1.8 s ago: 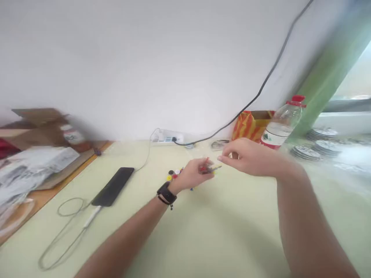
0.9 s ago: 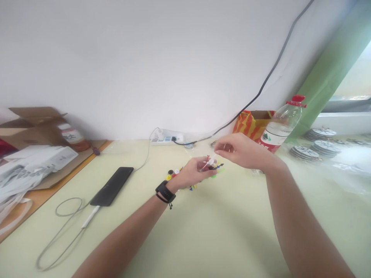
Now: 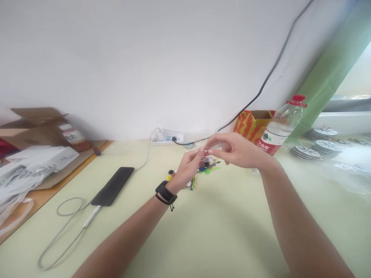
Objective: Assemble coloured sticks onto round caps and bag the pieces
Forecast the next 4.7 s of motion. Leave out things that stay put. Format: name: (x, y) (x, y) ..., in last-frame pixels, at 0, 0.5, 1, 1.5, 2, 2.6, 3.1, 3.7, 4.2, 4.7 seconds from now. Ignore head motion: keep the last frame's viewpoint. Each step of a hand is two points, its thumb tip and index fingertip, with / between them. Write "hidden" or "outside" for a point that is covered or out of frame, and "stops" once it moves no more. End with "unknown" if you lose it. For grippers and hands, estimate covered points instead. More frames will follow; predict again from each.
clear zip bag of coloured pieces: (208, 163) (209, 163) (205, 158) (202, 157) (203, 194) (204, 204) (207, 206) (205, 202) (206, 208) (206, 208)
left hand: (208, 148)/(215, 154) (209, 149)/(216, 151) (202, 144)/(208, 144) (198, 141)/(206, 144) (203, 177)/(206, 175) (205, 182)/(207, 184) (201, 184)/(201, 180) (190, 172)/(198, 175) (204, 185)/(203, 184) (204, 185)/(202, 188)
right hand: (211, 153)/(208, 152) (210, 153)/(205, 150) (214, 141)/(217, 123) (213, 150)/(213, 148) (215, 187)/(213, 186) (212, 189)/(217, 197) (214, 182)/(210, 180) (216, 185)/(214, 184) (212, 184)/(211, 189) (212, 185)/(211, 186)

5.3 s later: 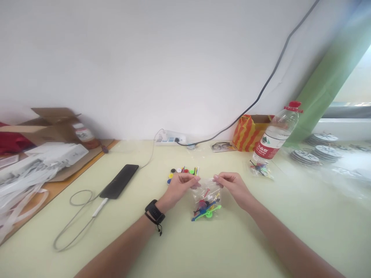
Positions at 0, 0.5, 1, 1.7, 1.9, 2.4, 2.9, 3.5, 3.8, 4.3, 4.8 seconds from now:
left hand: (200, 178)/(201, 182) (202, 182)/(202, 180) (196, 178)/(198, 177) (203, 185)/(202, 182) (205, 186)/(205, 181) (199, 181)/(199, 183) (199, 183)/(199, 179) (200, 183)/(200, 177) (204, 188)/(205, 183) (202, 185)/(203, 188) (199, 182)/(198, 182)
right hand: (214, 177)/(215, 186) (212, 181)/(209, 183) (214, 179)/(210, 177) (209, 185)/(207, 188) (207, 187)/(206, 194) (213, 181)/(212, 188) (212, 181)/(210, 179) (209, 183)/(205, 180) (207, 187)/(206, 193) (212, 183)/(213, 189) (213, 181)/(213, 182)

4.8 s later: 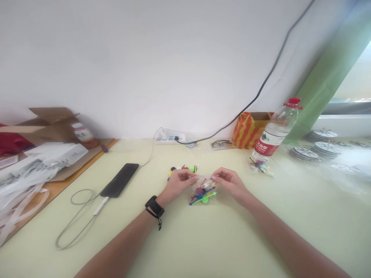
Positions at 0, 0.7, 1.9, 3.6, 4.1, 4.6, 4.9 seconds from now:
clear zip bag of coloured pieces: (203, 192) (204, 198) (204, 200) hidden (293, 197) stops
white round cap: hidden hidden hidden (189, 179) (189, 179) (197, 183) (202, 185)
green round cap: hidden hidden hidden (191, 173) (191, 173) (197, 175) (202, 176)
red round cap: hidden hidden hidden hidden (186, 170) (192, 172) (196, 174)
blue round cap: hidden hidden hidden hidden (186, 175) (193, 178) (199, 179)
bunch of coloured sticks: hidden hidden hidden (194, 175) (194, 175) (201, 179) (206, 182)
left hand: (200, 179)/(199, 180) (203, 182)/(202, 185) (207, 188)/(207, 190) (183, 170)/(187, 166) (176, 167)/(180, 164) (178, 169)/(180, 165) (183, 172)/(180, 165)
right hand: (213, 178)/(213, 179) (210, 182)/(210, 184) (209, 187)/(205, 185) unknown

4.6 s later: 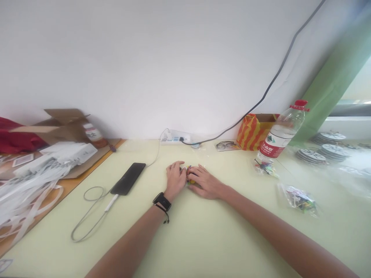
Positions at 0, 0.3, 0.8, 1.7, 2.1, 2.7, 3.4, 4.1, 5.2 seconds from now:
white round cap: (203, 182) (208, 185) (217, 189) (217, 189) (218, 192) (217, 191) (216, 189) (213, 182) (211, 183)
white plastic stick: hidden hidden hidden hidden hidden (229, 178) (230, 171) (209, 185) (212, 184)
green round cap: (204, 175) (208, 176) (215, 178) stops
red round cap: (198, 172) (202, 174) (209, 177) (210, 174) stops
blue round cap: (200, 178) (205, 179) (214, 182) stops
yellow round cap: (192, 182) (197, 181) (209, 189) hidden hidden hidden hidden hidden hidden
bunch of coloured sticks: (208, 179) (213, 182) (221, 186) (223, 183) stops
left hand: (184, 168)/(186, 165) (189, 172)/(186, 165) (195, 174)/(193, 167) (215, 194)/(222, 189) (219, 196)/(223, 194) (216, 191)/(221, 191) (221, 194)/(220, 189) (218, 186)/(219, 181) (215, 186)/(216, 183)
right hand: (191, 187)/(189, 184) (196, 184)/(195, 184) (211, 193)/(209, 175) (226, 178)/(225, 179) (229, 178)/(228, 180) (236, 177)/(235, 179) (230, 172)/(229, 174) (220, 184)/(214, 182) (219, 186)/(213, 179)

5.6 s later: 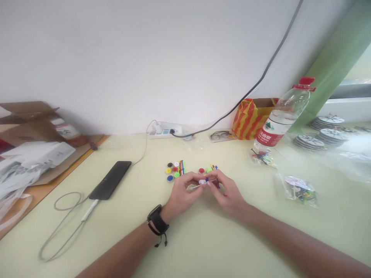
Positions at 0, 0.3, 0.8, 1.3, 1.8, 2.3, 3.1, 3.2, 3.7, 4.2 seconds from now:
white round cap: (202, 182) (203, 184) (205, 177) (205, 178) (206, 180) (209, 179) (234, 165) stops
white plastic stick: (203, 183) (205, 182) (208, 183) (206, 184) (206, 182) (209, 182) (234, 160) stops
green round cap: (208, 170) (208, 170) (208, 170) (208, 170) (208, 170) (208, 170) (208, 170) (208, 170) (208, 170) (210, 179)
left hand: (207, 185)/(209, 182) (208, 186)/(208, 184) (205, 182)/(205, 177) (205, 182)/(204, 176) (207, 186)/(205, 178) (208, 186)/(205, 174) (203, 190)/(207, 176) stops
right hand: (210, 183)/(205, 180) (210, 182)/(206, 178) (216, 176)/(216, 163) (218, 176)/(218, 184) (210, 181)/(212, 189) (213, 180)/(215, 185) (226, 180)/(227, 181) (225, 182)/(225, 182) (227, 177)/(228, 179) (220, 176)/(221, 179)

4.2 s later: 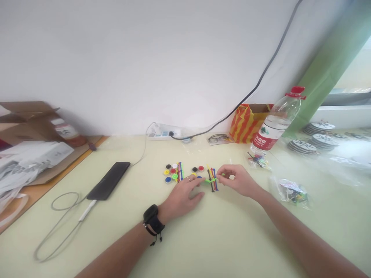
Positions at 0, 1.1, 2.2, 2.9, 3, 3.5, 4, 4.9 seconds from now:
green round cap: (208, 181) (198, 180) (187, 177) (188, 176) (189, 177) (200, 179) (199, 180) (202, 185)
green plastic stick: (214, 179) (208, 173) (197, 180) (205, 175) (209, 174) (195, 182) (197, 183) (203, 184)
left hand: (202, 193)/(207, 178) (202, 187)/(202, 181) (188, 170)/(191, 168) (188, 178)/(192, 176) (191, 179)/(193, 177) (205, 186)/(205, 176) (204, 186)/(204, 178) (206, 188)/(206, 186)
right hand: (218, 177)/(218, 180) (220, 171)/(217, 171) (212, 181)/(205, 181) (217, 174)/(213, 174) (218, 172)/(214, 172) (210, 179)/(207, 176) stops

